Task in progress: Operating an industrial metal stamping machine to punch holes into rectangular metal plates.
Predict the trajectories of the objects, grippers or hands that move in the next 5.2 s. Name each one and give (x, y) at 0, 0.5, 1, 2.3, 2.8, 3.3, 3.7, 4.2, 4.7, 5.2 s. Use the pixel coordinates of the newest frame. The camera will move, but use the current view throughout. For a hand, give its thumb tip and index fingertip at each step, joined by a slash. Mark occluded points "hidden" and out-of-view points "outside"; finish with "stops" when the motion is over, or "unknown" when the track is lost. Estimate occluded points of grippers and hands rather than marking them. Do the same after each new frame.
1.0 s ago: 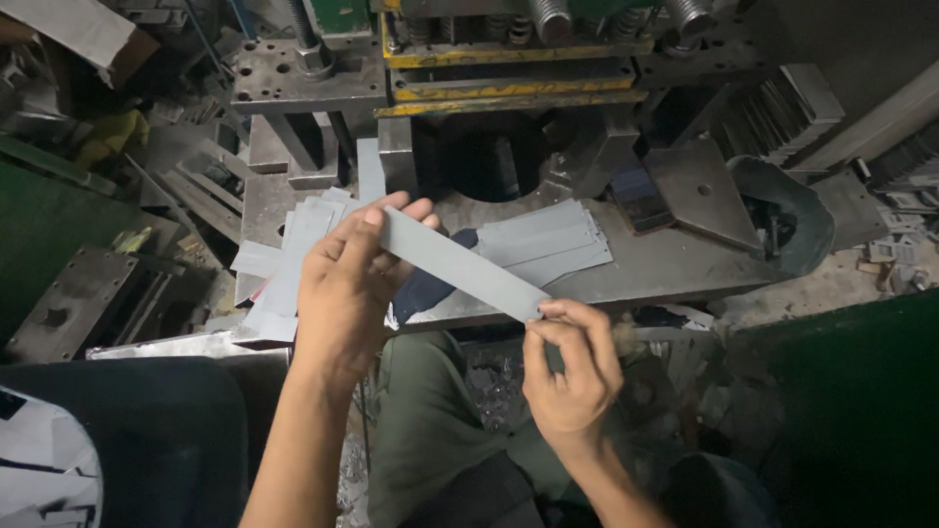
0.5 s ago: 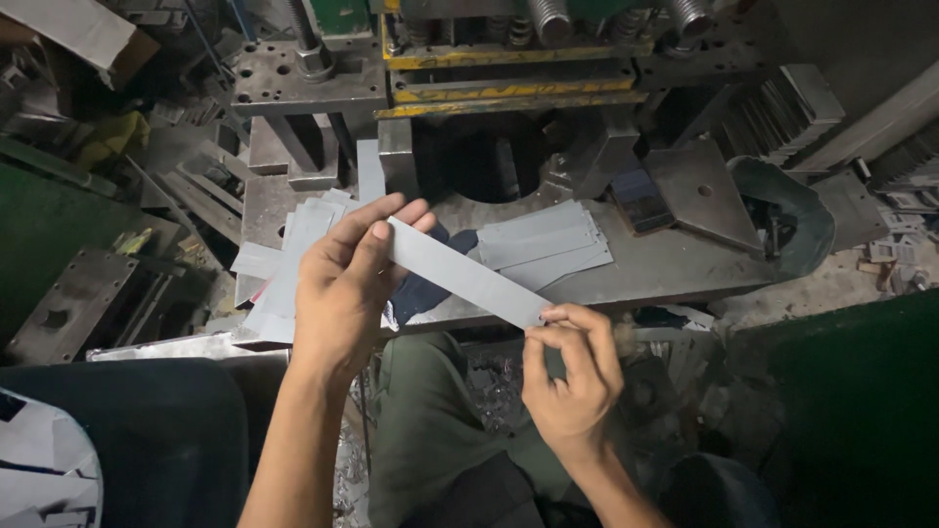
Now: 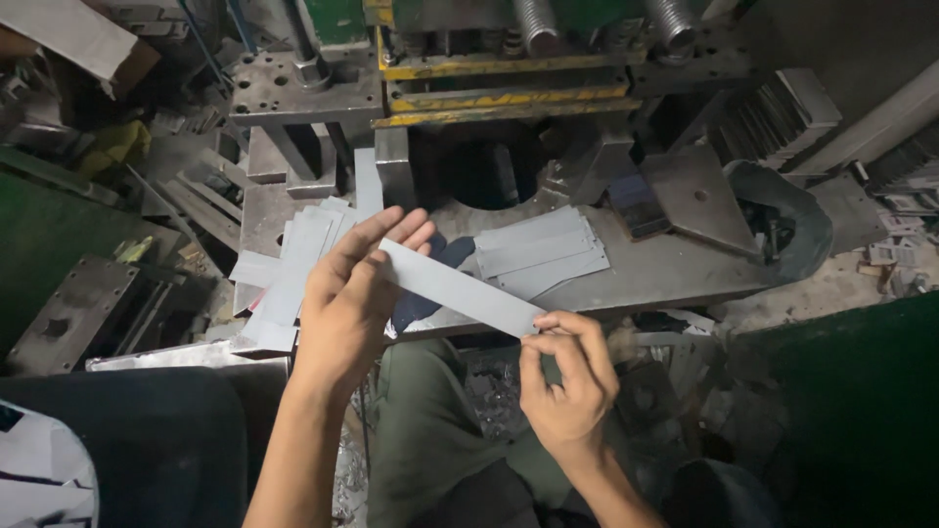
single grey rectangular metal plate: (462, 289) (474, 291) (445, 286) (439, 309) (437, 310) (431, 293) (428, 283) (422, 265) stops
left hand: (379, 257)/(398, 213) (389, 264)/(408, 252) (388, 297)/(394, 287) (378, 310)/(389, 308) (376, 311)/(388, 308) unknown
right hand: (529, 343)/(529, 341) (545, 329)/(545, 324) (604, 268)/(594, 237) (640, 211)/(637, 188) (669, 214)/(662, 207) (660, 218)/(647, 188) (652, 217)/(645, 182) (649, 218)/(645, 178) (648, 220)/(640, 181) (662, 218)/(636, 193)

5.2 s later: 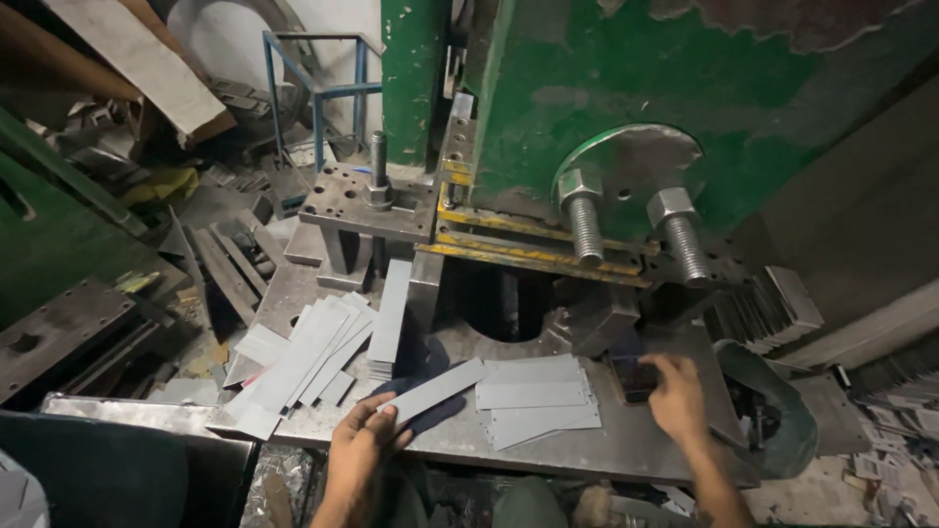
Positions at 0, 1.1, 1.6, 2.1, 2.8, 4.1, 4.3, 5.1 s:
single grey rectangular metal plate: (431, 393) (449, 396) (481, 413) (520, 397) hidden hidden hidden hidden
bunch of punched grey metal plates: (537, 397) (537, 397) (537, 397) (537, 397) (553, 404) (547, 506) (544, 459) (530, 411)
left hand: (388, 409)/(397, 400) (399, 412)/(409, 405) (418, 424)/(433, 407) (427, 431)/(437, 416) (530, 416)/(520, 363) (534, 478)/(522, 477) (532, 444)/(524, 426) (479, 425)/(505, 373)
right hand: (665, 389)/(643, 359) (500, 405)/(495, 395) (538, 418)/(540, 404) (577, 395)/(574, 388) (555, 456)/(579, 434) (547, 510)/(539, 498) (534, 473)/(542, 443) (531, 446)/(549, 395)

